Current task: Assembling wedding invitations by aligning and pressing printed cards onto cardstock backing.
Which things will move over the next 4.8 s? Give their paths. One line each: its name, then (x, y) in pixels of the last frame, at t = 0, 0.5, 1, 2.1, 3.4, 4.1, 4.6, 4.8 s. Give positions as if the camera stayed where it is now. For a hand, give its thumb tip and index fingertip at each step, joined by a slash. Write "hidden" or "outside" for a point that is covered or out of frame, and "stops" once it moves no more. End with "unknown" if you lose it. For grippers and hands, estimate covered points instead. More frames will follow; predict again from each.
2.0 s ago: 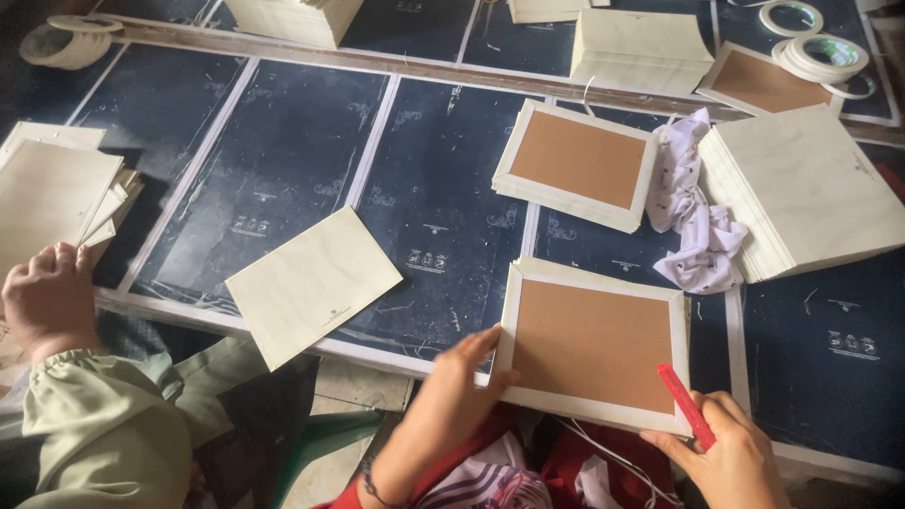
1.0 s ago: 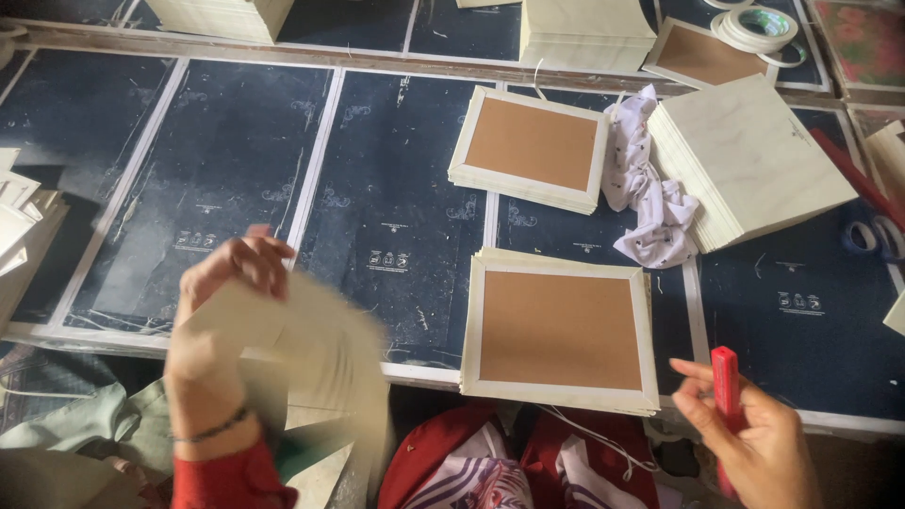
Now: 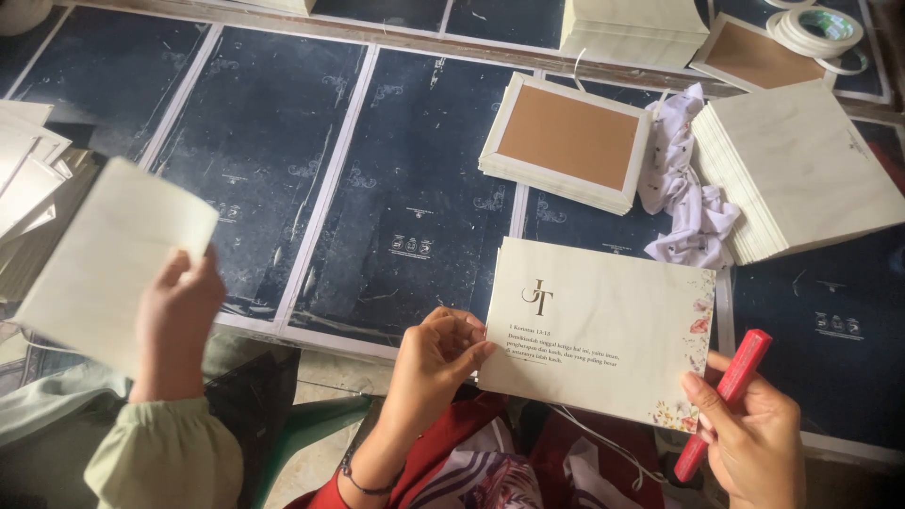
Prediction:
red utility knife: (723, 404) (716, 400) (712, 396) (696, 393) (684, 369) (665, 321) (657, 298) (525, 306)
cream printed invitation card: (597, 334) (586, 336) (587, 330) (570, 334) (572, 331) (576, 334) stops
left hand: (490, 343)/(483, 350) (493, 349)/(485, 349) (488, 350)/(480, 351) (478, 354)/(465, 360) (490, 344)/(493, 301) (489, 364)/(496, 305) (494, 360)/(496, 312) (484, 243)/(485, 257)
right hand: (691, 381)/(700, 355) (679, 375)/(692, 338) (678, 375)/(692, 346) (661, 372)/(670, 350) (663, 375)/(672, 363) (657, 323)/(666, 280) (658, 304)/(666, 265) (552, 333)/(523, 274)

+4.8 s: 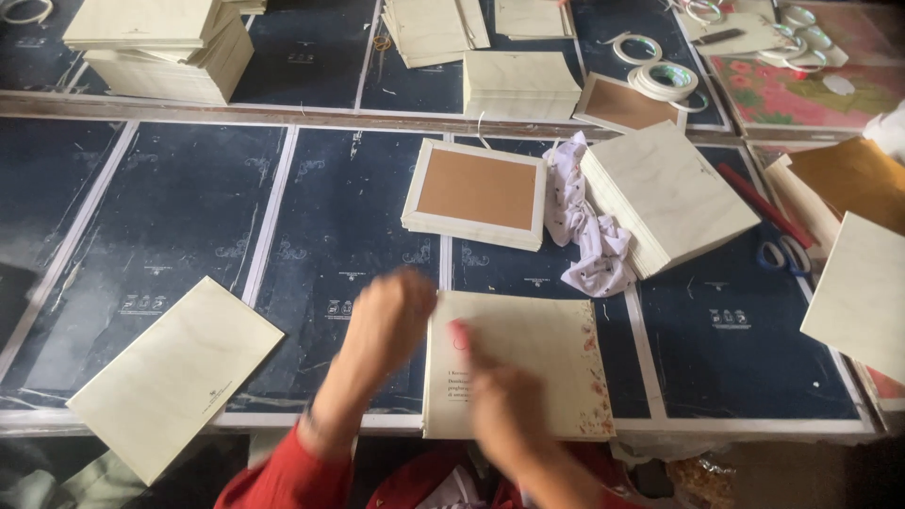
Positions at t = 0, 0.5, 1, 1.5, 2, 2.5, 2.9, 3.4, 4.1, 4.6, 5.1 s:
red utility knife: (465, 351) (520, 361) (589, 367) (589, 368) (680, 421) (619, 395) (652, 408) (671, 435) (660, 419) (648, 420) (642, 418)
cream printed invitation card: (175, 379) (175, 379) (175, 379) (175, 379) (175, 379) (175, 379) (184, 365) (269, 358) (551, 343) (526, 368) (525, 366)
brown backing board with white border: (477, 188) (480, 188) (481, 188) (490, 191) (527, 272) (527, 363) (522, 363) (522, 363) (522, 363) hidden hidden
left hand: (419, 298)/(421, 311) (466, 214)/(398, 181) (462, 212)/(389, 181) (458, 253)/(457, 191) (416, 331)/(454, 296) (473, 440)/(440, 374) (226, 354)/(148, 310) (185, 348)/(185, 339) (427, 342)/(433, 361) (435, 391)/(428, 393) (435, 389)/(427, 392)
right hand: (495, 372)/(457, 322) (536, 389)/(521, 335) (589, 390)/(597, 352) (588, 387)/(595, 354) (675, 388)/(671, 363) (589, 445)/(614, 367) (623, 439)/(634, 393) (635, 417)/(622, 404) (635, 401)/(645, 392) (616, 400)/(621, 364) (611, 397)/(618, 368)

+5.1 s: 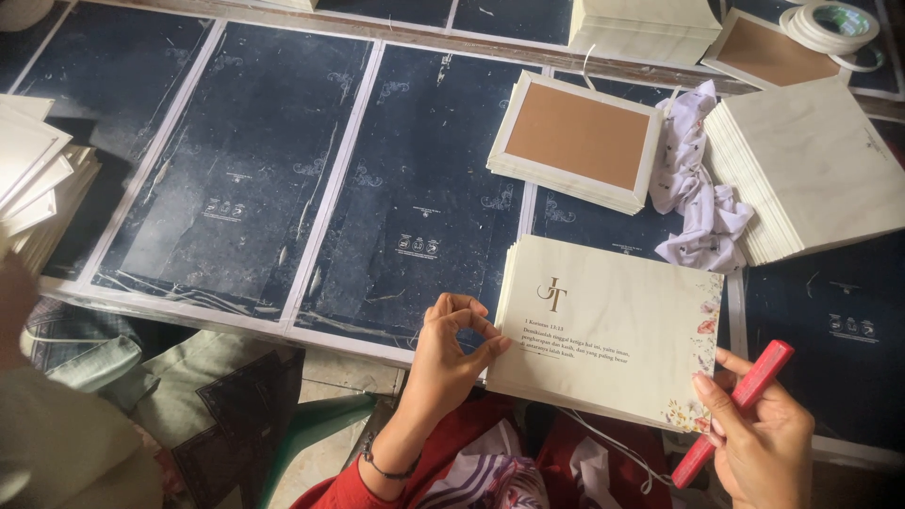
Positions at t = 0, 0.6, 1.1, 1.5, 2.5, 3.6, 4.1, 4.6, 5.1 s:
red utility knife: (733, 413) (728, 408) (726, 403) (726, 385) (754, 361) (541, 326) (544, 325) (683, 340) (690, 408)
cream printed invitation card: (605, 334) (594, 333) (590, 332) (587, 331) (590, 329) (589, 331) (589, 331) (589, 331) hidden
brown backing board with white border: (578, 136) (578, 136) (578, 136) (578, 136) (578, 136) (578, 136) (574, 130) (600, 125) (596, 347)
left hand: (507, 339)/(498, 341) (499, 341)/(491, 348) (493, 343)/(485, 348) (491, 345)/(478, 348) (504, 338)/(509, 295) (496, 223)/(490, 231) (542, 169)/(481, 126) (531, 141)/(503, 134) (515, 370)/(481, 352)
right hand: (700, 384)/(712, 354) (685, 384)/(701, 363) (683, 382)/(696, 364) (675, 382)/(703, 360) (744, 378)/(767, 333) (561, 352)/(543, 301) (563, 354)/(552, 296) (681, 363)/(696, 329) (634, 449)/(691, 374)

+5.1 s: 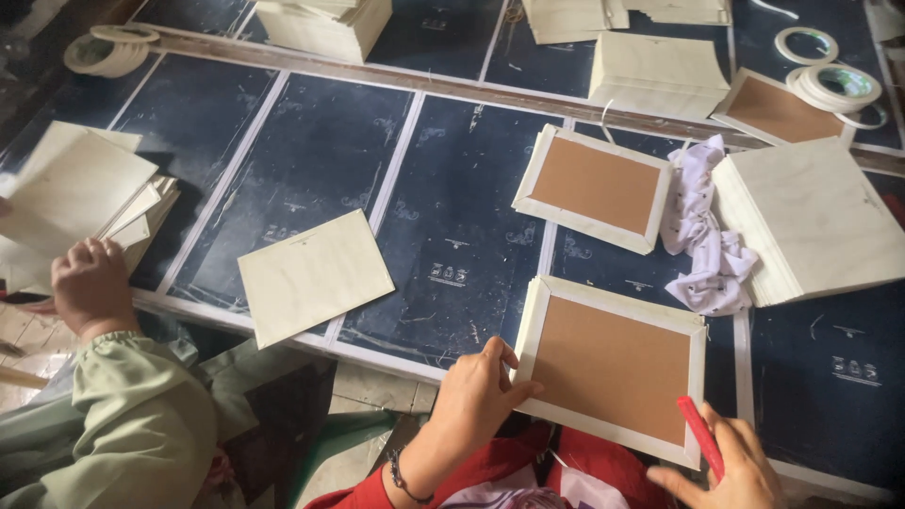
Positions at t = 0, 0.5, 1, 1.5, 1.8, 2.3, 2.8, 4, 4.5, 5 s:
red utility knife: (701, 436) (710, 431) (643, 431) (717, 429) (800, 449) (734, 441) (727, 438) (720, 429) (708, 411) (665, 400)
cream printed invitation card: (315, 277) (313, 274) (302, 271) (591, 399) (671, 368) (615, 369) (613, 369) (582, 364) stops
brown backing board with white border: (612, 370) (616, 358) (636, 316) (636, 316) (636, 316) hidden hidden hidden hidden hidden
left hand: (539, 390)/(508, 372) (362, 285)/(328, 229) (338, 280)/(339, 273) (576, 328)/(601, 324) (535, 364)/(524, 351) (514, 375)/(507, 377) (515, 377)/(509, 377) (502, 379)/(494, 377) (500, 381)/(488, 383) (504, 375)/(515, 327)
right hand: (648, 472)/(703, 403) (656, 462)/(700, 392) (618, 447)/(637, 410) (667, 423)/(676, 407) (756, 417)/(779, 415) (701, 412)/(719, 372) (697, 410)/(713, 376) (679, 409)/(691, 390) (677, 407)/(701, 384) (657, 417)/(668, 379)

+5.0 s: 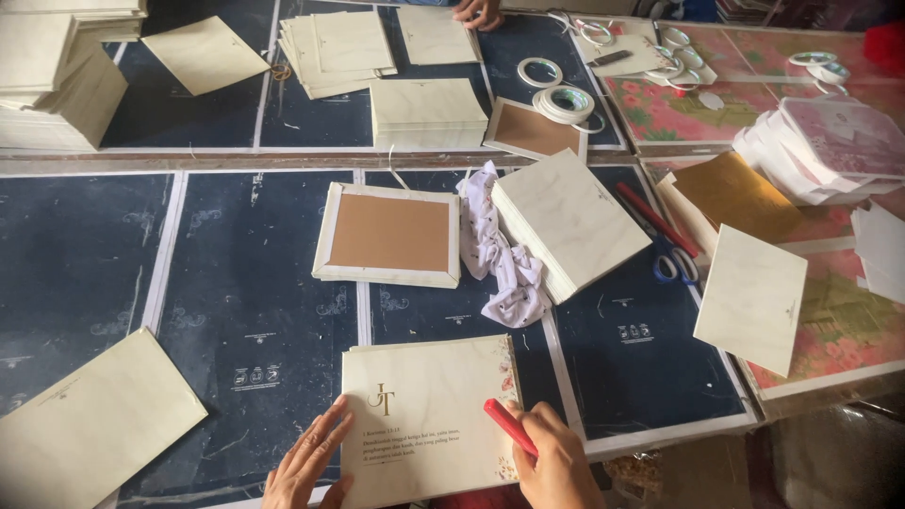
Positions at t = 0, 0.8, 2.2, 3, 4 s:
red utility knife: (512, 427) (425, 378) (446, 402) (607, 439) (569, 433)
cream printed invitation card: (92, 428) (92, 428) (92, 428) (92, 428) (54, 461)
brown backing board with white border: (389, 233) (389, 233) (394, 234) (434, 314) (458, 401)
left hand: (352, 471)/(351, 411) (359, 457)/(348, 401) (344, 283)/(323, 259) (325, 387)/(345, 352) (161, 468)/(160, 423)
right hand: (510, 447)/(508, 406) (435, 395)/(413, 342) (458, 428)/(452, 382) (594, 407)/(582, 392) (540, 472)/(549, 425)

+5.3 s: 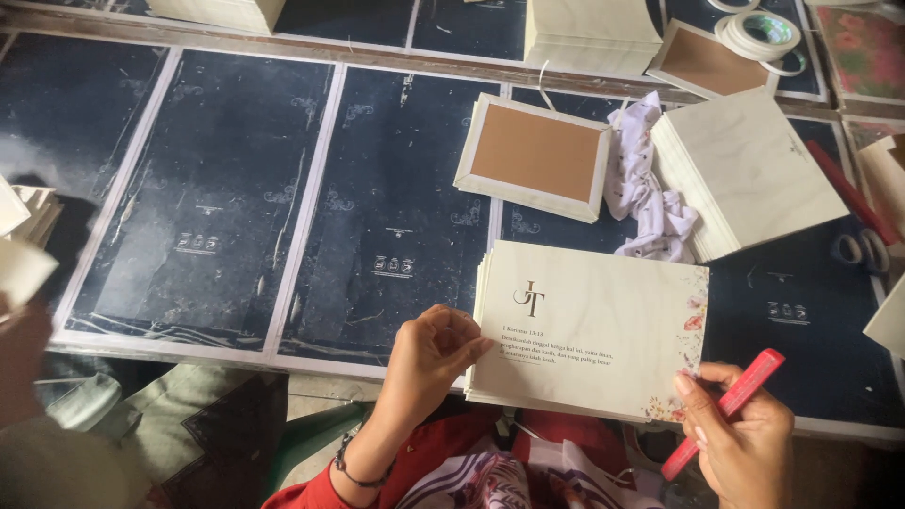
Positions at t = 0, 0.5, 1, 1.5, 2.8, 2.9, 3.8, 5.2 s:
red utility knife: (724, 413) (701, 405) (692, 402) (686, 395) (638, 369) (637, 370) (711, 349) (540, 323)
cream printed invitation card: (588, 331) (573, 333) (572, 330) (564, 334) (549, 334) (549, 334) (565, 331) (566, 332)
left hand: (490, 342)/(477, 346) (490, 336)/(480, 339) (489, 336)/(477, 339) (478, 340)/(471, 342) (470, 335)/(450, 350) (470, 334)/(450, 346) (487, 350)/(491, 304) (468, 186)/(475, 156)
right hand: (683, 382)/(689, 382) (663, 375)/(673, 349) (657, 373)/(667, 351) (645, 374)/(654, 357) (624, 378)/(633, 344) (619, 381)/(632, 347) (699, 357)/(710, 323) (542, 344)/(546, 301)

